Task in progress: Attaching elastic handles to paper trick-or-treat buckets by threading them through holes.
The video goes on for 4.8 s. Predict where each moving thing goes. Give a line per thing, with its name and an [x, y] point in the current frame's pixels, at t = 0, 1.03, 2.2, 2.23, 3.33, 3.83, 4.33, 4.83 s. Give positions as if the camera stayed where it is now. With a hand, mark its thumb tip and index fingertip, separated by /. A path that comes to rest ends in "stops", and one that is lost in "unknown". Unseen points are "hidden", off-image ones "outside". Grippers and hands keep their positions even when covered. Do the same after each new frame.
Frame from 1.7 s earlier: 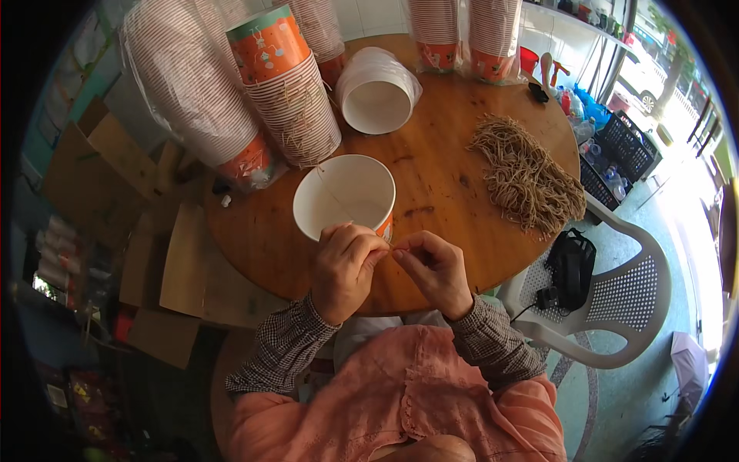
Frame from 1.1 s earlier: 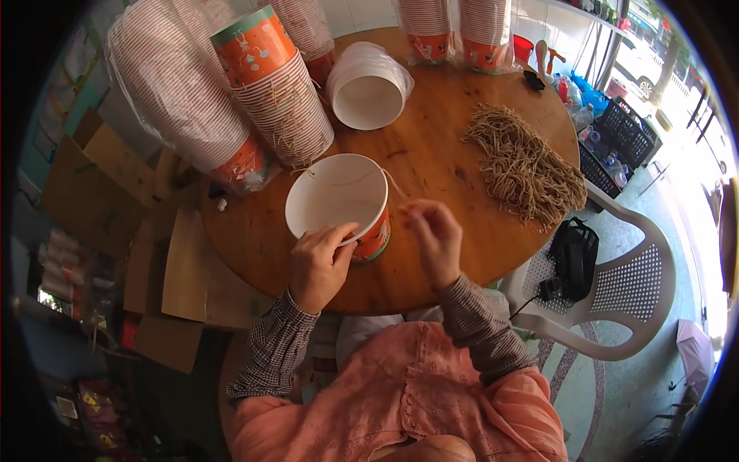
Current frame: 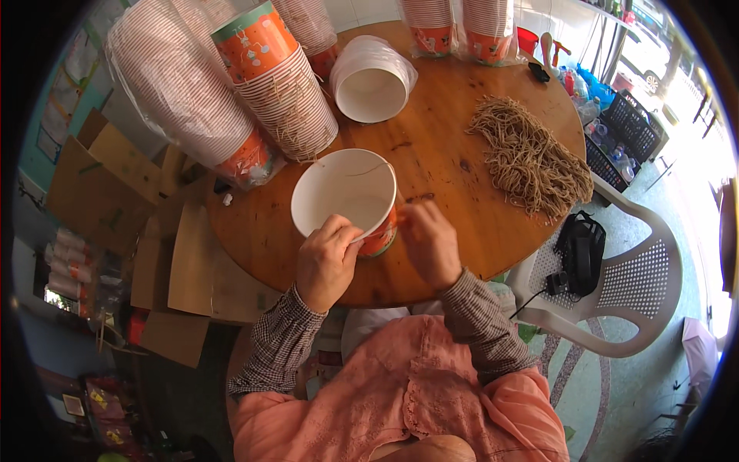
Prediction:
orange paper bucket: [346, 201] [352, 192] [353, 193] [353, 193] [354, 191] [375, 206] [373, 211] [371, 213]
tan elastic cord: [385, 165] [353, 187] [357, 197] [357, 197] [346, 189] [360, 205] [359, 210] [360, 211]
left hand: [362, 241]/[359, 234] [344, 209]/[343, 199] [344, 207]/[352, 217] [344, 207]/[351, 217] [332, 204]/[334, 194] [353, 217]/[353, 197] [354, 218]/[354, 207] [353, 219]/[350, 206]
right hand: [407, 223]/[404, 214] [355, 196]/[357, 193] [372, 215]/[367, 202] [372, 214]/[367, 202] [372, 228]/[371, 214] [365, 211]/[361, 204] [366, 223]/[369, 212] [370, 225]/[372, 218]

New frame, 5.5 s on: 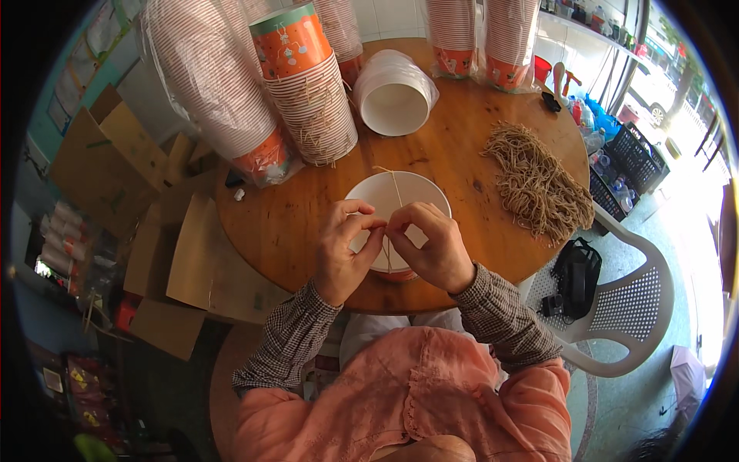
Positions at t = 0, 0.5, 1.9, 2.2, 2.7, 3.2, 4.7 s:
orange paper bucket: [397, 222] [393, 222] [386, 216] [389, 218] [388, 218] [392, 215] [392, 193]
tan elastic cord: [388, 219] [386, 220] [393, 219] [400, 219] [396, 217] [401, 211] [446, 197]
left hand: [378, 228]/[381, 221] [374, 229]/[379, 226] [379, 226]/[381, 227] [377, 236]/[378, 234] [378, 248]/[376, 246] [381, 218]/[377, 214] [414, 235]/[406, 232]
right hand: [395, 235]/[400, 226] [394, 232]/[397, 223] [403, 231]/[401, 225] [411, 223]/[409, 217] [412, 212]/[412, 210] [411, 209]/[412, 205] [442, 237]/[439, 212]

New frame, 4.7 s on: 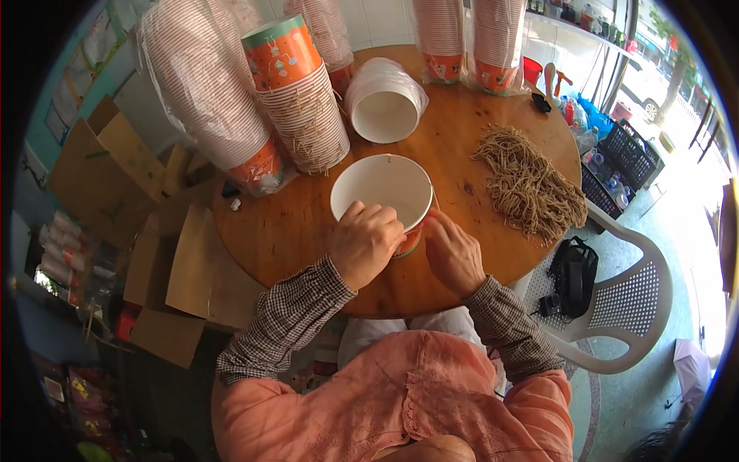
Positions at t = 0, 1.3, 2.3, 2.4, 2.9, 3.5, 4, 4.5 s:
orange paper bucket: [382, 199] [262, 33] [283, 53] stops
orange paper bucket: [385, 117] [385, 117] [385, 117] [385, 117] [385, 117] [385, 117] [423, 106] [422, 120]
short stack of buckets in plastic sleeve: [385, 89] [385, 89] [385, 89] [385, 89] [385, 89] [384, 88] [398, 89] [398, 95]
left hand: [404, 239]/[396, 236] [251, 71]/[245, 71] [347, 145]/[338, 126] [359, 159]/[349, 145] [365, 141]/[356, 134] [368, 134]/[366, 138] [387, 133]/[382, 129] [357, 134]/[361, 133]
right hand: [433, 240]/[429, 215] [427, 186]/[419, 183] [438, 167]/[435, 167] [434, 156]/[432, 156] [417, 126]/[423, 122] [410, 131]/[416, 125] [429, 132]/[430, 128] [435, 142]/[436, 139]

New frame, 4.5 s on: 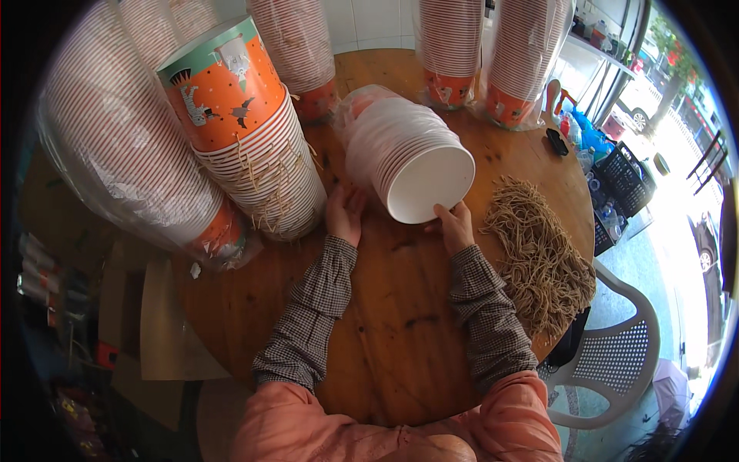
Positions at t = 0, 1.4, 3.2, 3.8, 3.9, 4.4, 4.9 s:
orange paper bucket: [430, 184] [414, 199] stops
short stack of buckets in plastic sleeve: [398, 143] [385, 152] [376, 151] [383, 152] stops
left hand: [340, 185]/[345, 180] [176, 387]/[176, 397] [276, 410]/[281, 395] [274, 416]/[303, 342] [299, 418]/[305, 357] [280, 449]/[251, 404] outside/[283, 445]

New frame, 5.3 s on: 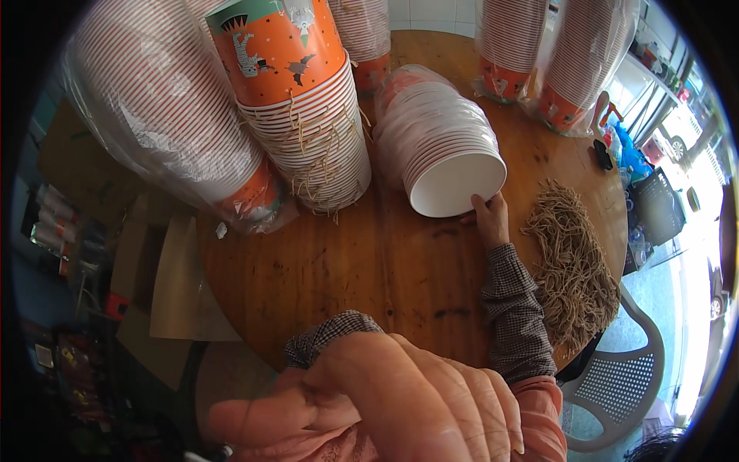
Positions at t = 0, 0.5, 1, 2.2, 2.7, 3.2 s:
orange paper bucket: [457, 185] [460, 184] [451, 187] [404, 187] [415, 180] [409, 176]
short stack of buckets in plastic sleeve: [434, 131] [436, 130] [438, 131] [407, 129] [428, 129] [429, 128]
left hand: [234, 436]/[268, 458] [162, 401]/[102, 399] [392, 194]/[402, 176] [395, 191]/[389, 180] [375, 191]/[369, 188] [376, 190]/[369, 188]
right hand: [477, 195]/[478, 185] [478, 194]/[479, 185] [475, 195]/[477, 186] [463, 135]/[454, 137] [460, 197]/[464, 190] [454, 185]/[463, 184]

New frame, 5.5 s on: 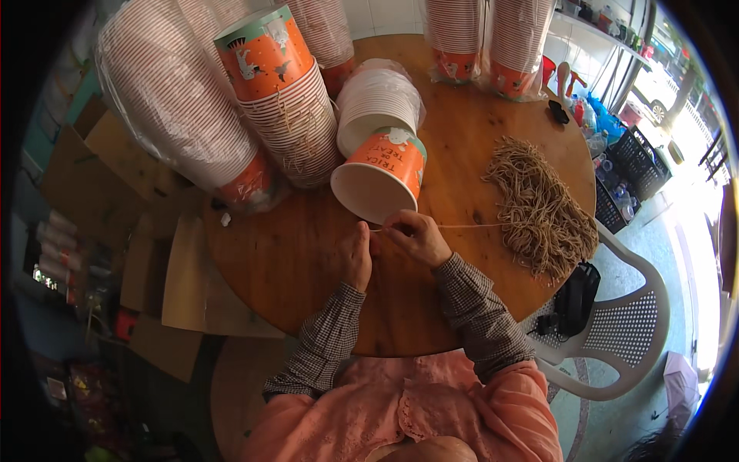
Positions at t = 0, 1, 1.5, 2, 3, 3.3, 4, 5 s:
orange paper bucket: [380, 174] [427, 182] [366, 183] [359, 181] [370, 177] [364, 174] stops
tan elastic cord: [448, 226] [467, 223] [466, 223] [451, 225] [452, 223] [450, 223] [439, 215] [438, 222]
left hand: [361, 223]/[375, 244] [416, 230]/[414, 219] [406, 226]/[398, 208] [384, 220]/[377, 208] [384, 219]/[379, 201] [358, 212]/[347, 199] [381, 219]/[378, 220] [375, 217]/[367, 201]
right hand: [390, 229]/[391, 225] [469, 199]/[465, 197] [417, 205]/[413, 205] [403, 216]/[402, 217] [405, 213]/[404, 212] [404, 215]/[403, 211] [394, 226]/[396, 221] [386, 214]/[386, 212]

